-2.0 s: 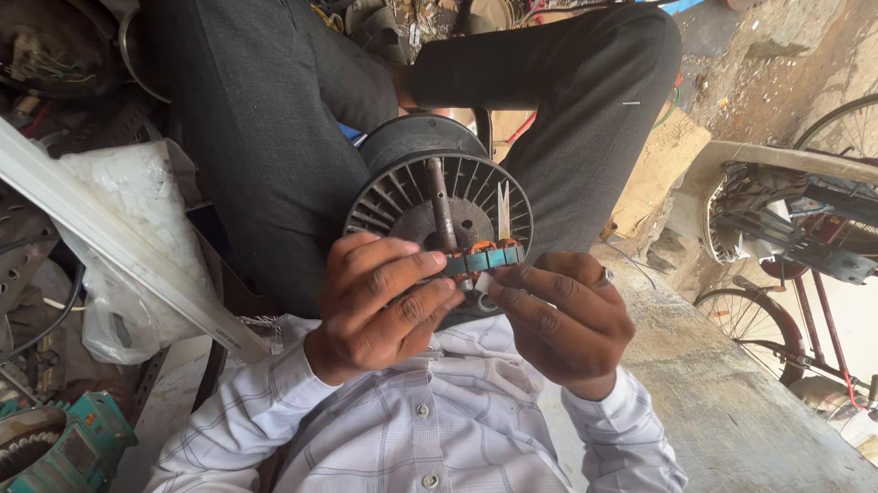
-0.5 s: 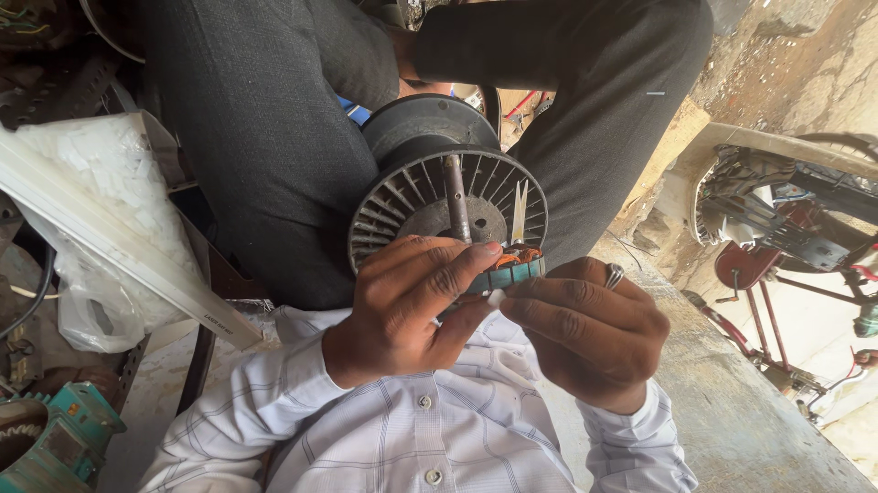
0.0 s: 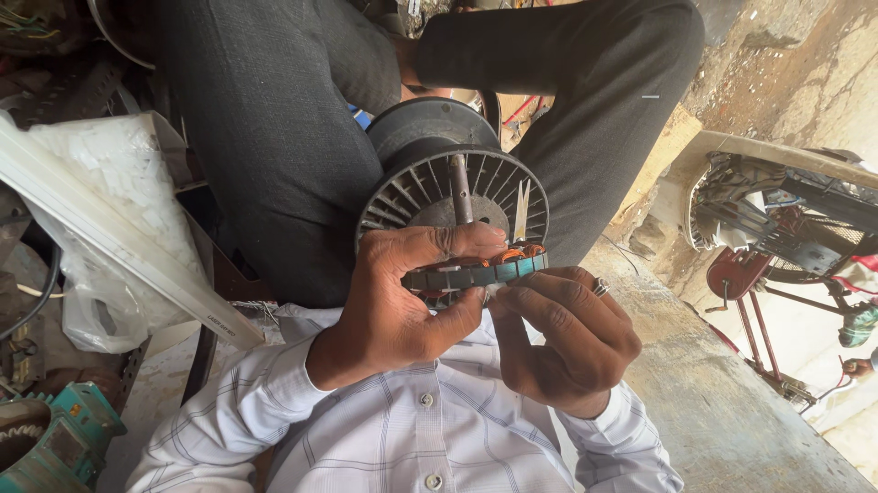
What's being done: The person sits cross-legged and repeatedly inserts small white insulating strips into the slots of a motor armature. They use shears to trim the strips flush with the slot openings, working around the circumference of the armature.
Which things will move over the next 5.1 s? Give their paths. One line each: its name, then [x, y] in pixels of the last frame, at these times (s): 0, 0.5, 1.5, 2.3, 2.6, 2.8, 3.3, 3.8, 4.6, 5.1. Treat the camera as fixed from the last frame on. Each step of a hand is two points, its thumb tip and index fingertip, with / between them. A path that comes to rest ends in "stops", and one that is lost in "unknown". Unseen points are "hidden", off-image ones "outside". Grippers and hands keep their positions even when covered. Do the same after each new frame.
teal motor armature with copper windings and shaft: [472, 271] [481, 273] [482, 253] [482, 287] [489, 297] stops
grey-handled scissors: [520, 233] [520, 233] [520, 233] [520, 233] [520, 233] [520, 233] [520, 233] [567, 312] [489, 357] [510, 351]
small white insulating strip: hidden hidden hidden hidden hidden hidden [481, 381] [475, 363] [488, 364] [488, 360]
left hand: [473, 292]/[498, 230] [474, 299]/[494, 220] [500, 265]/[470, 236] [443, 321]/[431, 287] [443, 377]/[430, 375] [459, 384]/[453, 388] [477, 379]/[473, 379] [469, 363]/[464, 355] [486, 367]/[479, 360] [482, 362]/[489, 347]
right hand: [497, 290]/[508, 285] [506, 288]/[513, 283] [510, 270]/[507, 236] [525, 302]/[536, 285] [524, 310]/[535, 291] [538, 297]/[546, 291] [523, 330]/[537, 301] [529, 356]/[551, 319] [468, 425]/[482, 357] [483, 394]/[501, 359]

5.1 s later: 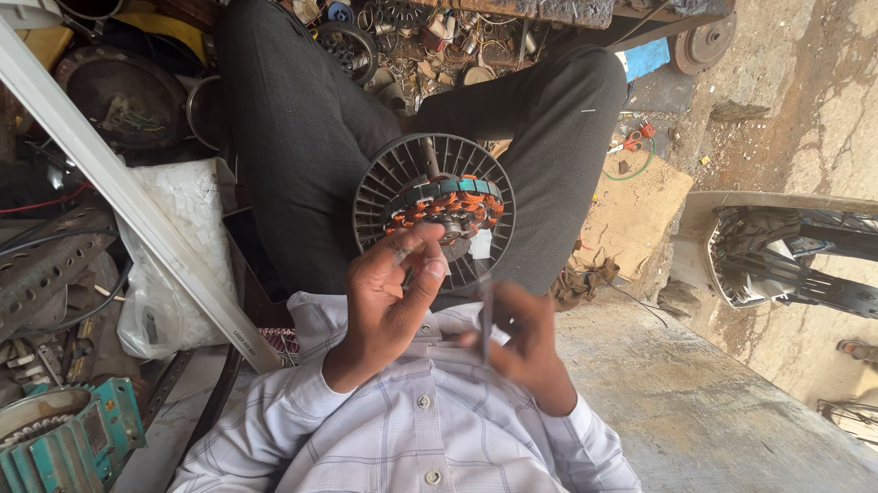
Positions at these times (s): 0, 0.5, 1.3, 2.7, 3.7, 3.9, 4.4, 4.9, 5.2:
grey-handled scissors: [487, 301] [510, 243] [486, 241] stops
small white insulating strip: [443, 263] [450, 258] [474, 294] [476, 287] [483, 303] [477, 291] [509, 232] [480, 197] [478, 200]
left hand: [439, 266]/[443, 247] [443, 261]/[438, 253] [465, 290]/[425, 281] [471, 295]/[471, 285] [483, 296]/[479, 293] [480, 288]/[473, 286] [451, 226]/[442, 212] [451, 218]/[454, 204] [450, 225]/[451, 214]
right hand: [458, 336]/[476, 304] [479, 272]/[509, 271] [490, 297]/[484, 290] [493, 283]/[472, 272] [491, 300]/[486, 295] [490, 290]/[484, 289] [509, 228]/[516, 221] [486, 205]/[488, 190] [482, 214]/[486, 196]

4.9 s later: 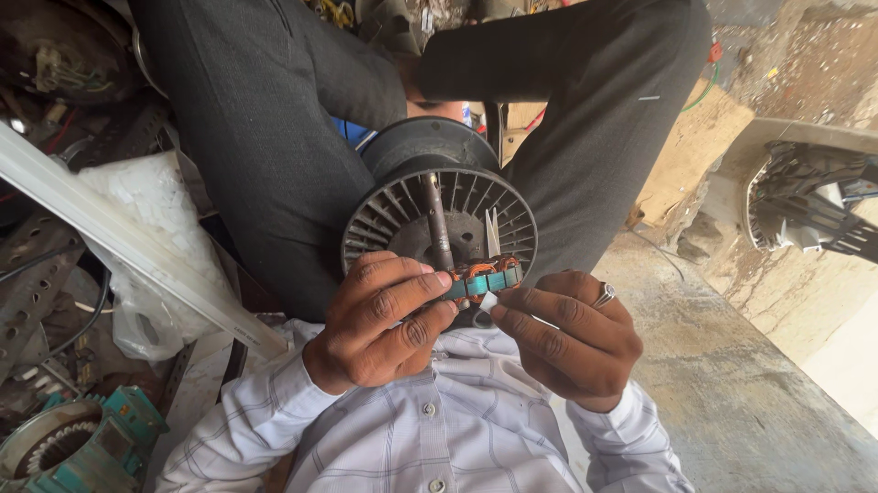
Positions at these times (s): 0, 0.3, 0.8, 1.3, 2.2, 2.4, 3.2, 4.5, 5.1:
teal motor armature with copper windings and shaft: [451, 282] [453, 283] [451, 285] [447, 285] [446, 267] [448, 259] [448, 254] [450, 288] [450, 288]
grey-handled scissors: [494, 252] [494, 252] [494, 252] [494, 252] [494, 252] [494, 252] [494, 252] [515, 268] [599, 267]
small white insulating strip: [488, 301] [486, 305] [479, 310] [465, 305] [468, 298] [469, 297] hidden hidden hidden
left hand: [454, 311]/[457, 307] [453, 312]/[454, 313] [447, 311]/[453, 317] [453, 321]/[454, 312] [460, 305]/[435, 241] [471, 309]/[428, 230] [489, 294]/[427, 217] [380, 371]/[357, 364] [489, 304]/[491, 298]
right hand: [496, 305]/[499, 303] [490, 319]/[496, 308] [506, 316]/[490, 308] [472, 311]/[475, 301] [473, 304]/[491, 281] [475, 305]/[478, 265] [490, 303]/[491, 266] [496, 317]/[528, 284] [571, 324]/[593, 281]

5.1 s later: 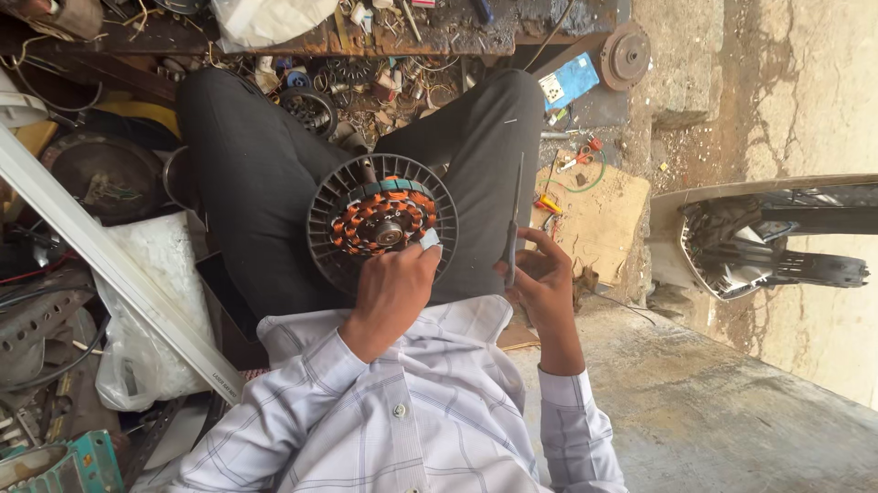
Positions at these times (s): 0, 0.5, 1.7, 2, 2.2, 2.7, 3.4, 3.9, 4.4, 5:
grey-handled scissors: [514, 226] [494, 240] [439, 305] [444, 307] [444, 306] [467, 295] [439, 241] stops
small white insulating strip: hidden [421, 267] [403, 278] [404, 278] [406, 279] [399, 281] [385, 278] [411, 302] [408, 300] [403, 292]
left hand: [429, 261]/[430, 258] [420, 263]/[416, 259] [399, 275]/[382, 266] [400, 275]/[383, 263] [401, 274]/[384, 263] [393, 273]/[385, 262] [377, 281]/[374, 278] [402, 300]/[397, 288] [403, 304]/[396, 288] [397, 292]/[395, 292]
right hand: [499, 265]/[510, 232] [489, 282]/[496, 243] [426, 362]/[432, 315] [427, 362]/[433, 318] [432, 363]/[434, 316] [439, 331]/[450, 303] [433, 269]/[434, 262] [426, 304]/[421, 300] [410, 300]/[411, 300] [402, 294]/[397, 285]

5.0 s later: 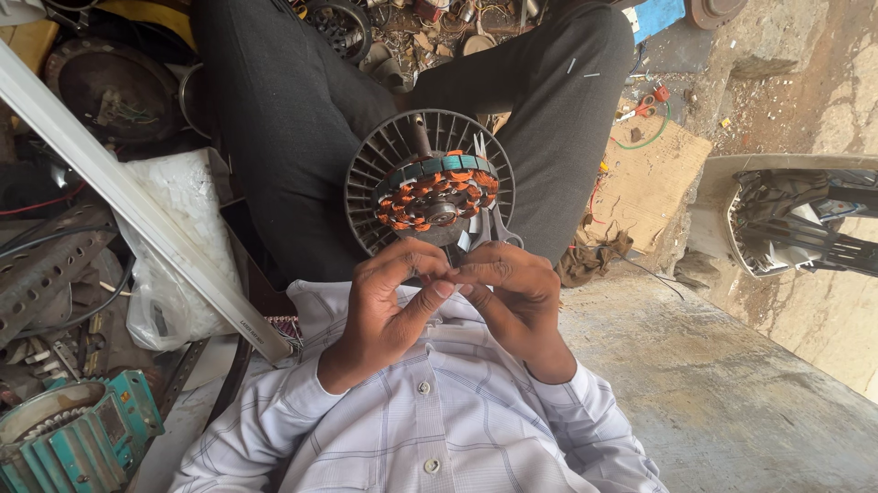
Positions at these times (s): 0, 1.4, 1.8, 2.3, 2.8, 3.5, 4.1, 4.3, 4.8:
teal motor armature with copper windings and shaft: [435, 192] [435, 192] [435, 170] [438, 163] [438, 177] [442, 191] [445, 198] [440, 188] [434, 179]
small white insulating strip: [457, 285] [490, 240] [475, 177] [469, 182] [460, 190] [447, 184] stops
left hand: [451, 287]/[447, 283] [443, 232]/[434, 221] [448, 196]/[435, 167] [462, 185]/[413, 140] [458, 192]/[410, 168] [441, 209]/[434, 196] [443, 218]/[440, 205] [430, 206]/[429, 189] [435, 179]/[375, 85]
right hand: [454, 284]/[451, 276] [482, 240]/[492, 234] [478, 180]/[488, 167] [491, 195]/[482, 170] [483, 199]/[471, 183] [454, 195]/[454, 172] [449, 196]/[446, 170] [446, 198]/[445, 171] [457, 194]/[466, 163]

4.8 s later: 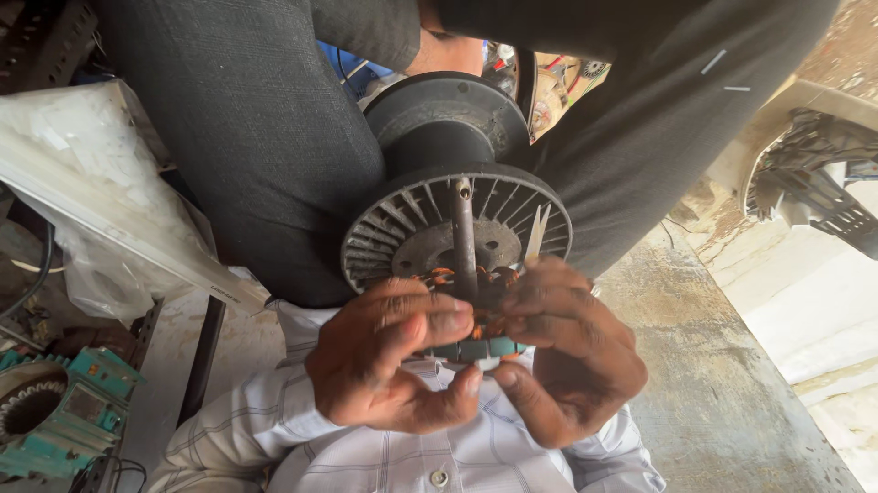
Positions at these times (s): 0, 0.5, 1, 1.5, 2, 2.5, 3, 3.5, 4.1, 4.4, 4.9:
grey-handled scissors: [534, 251] [534, 251] [534, 251] [534, 251] [534, 251] [534, 251] [523, 262] [577, 267] [562, 283] [511, 365] [485, 379]
small white insulating strip: hidden hidden hidden hidden hidden [479, 302] [479, 302] [485, 312] [476, 321] stops
left hand: [475, 373]/[417, 311] [491, 356]/[439, 313] [482, 364]/[459, 314] [485, 361]/[432, 301] [435, 357]/[387, 291] [455, 372]/[454, 363] [476, 322]/[479, 310] [477, 326]/[483, 316] [478, 357]/[460, 347] [450, 375]/[451, 366] [465, 413]/[457, 399]
right hand: [497, 372]/[516, 329] [506, 368]/[523, 319] [497, 368]/[510, 321] [496, 373]/[501, 322] [509, 330]/[525, 324] [493, 332]/[505, 332] [509, 320]/[543, 286] [552, 325]/[580, 292] [536, 348]/[559, 303] [474, 405]/[499, 375] [456, 438]/[481, 378]

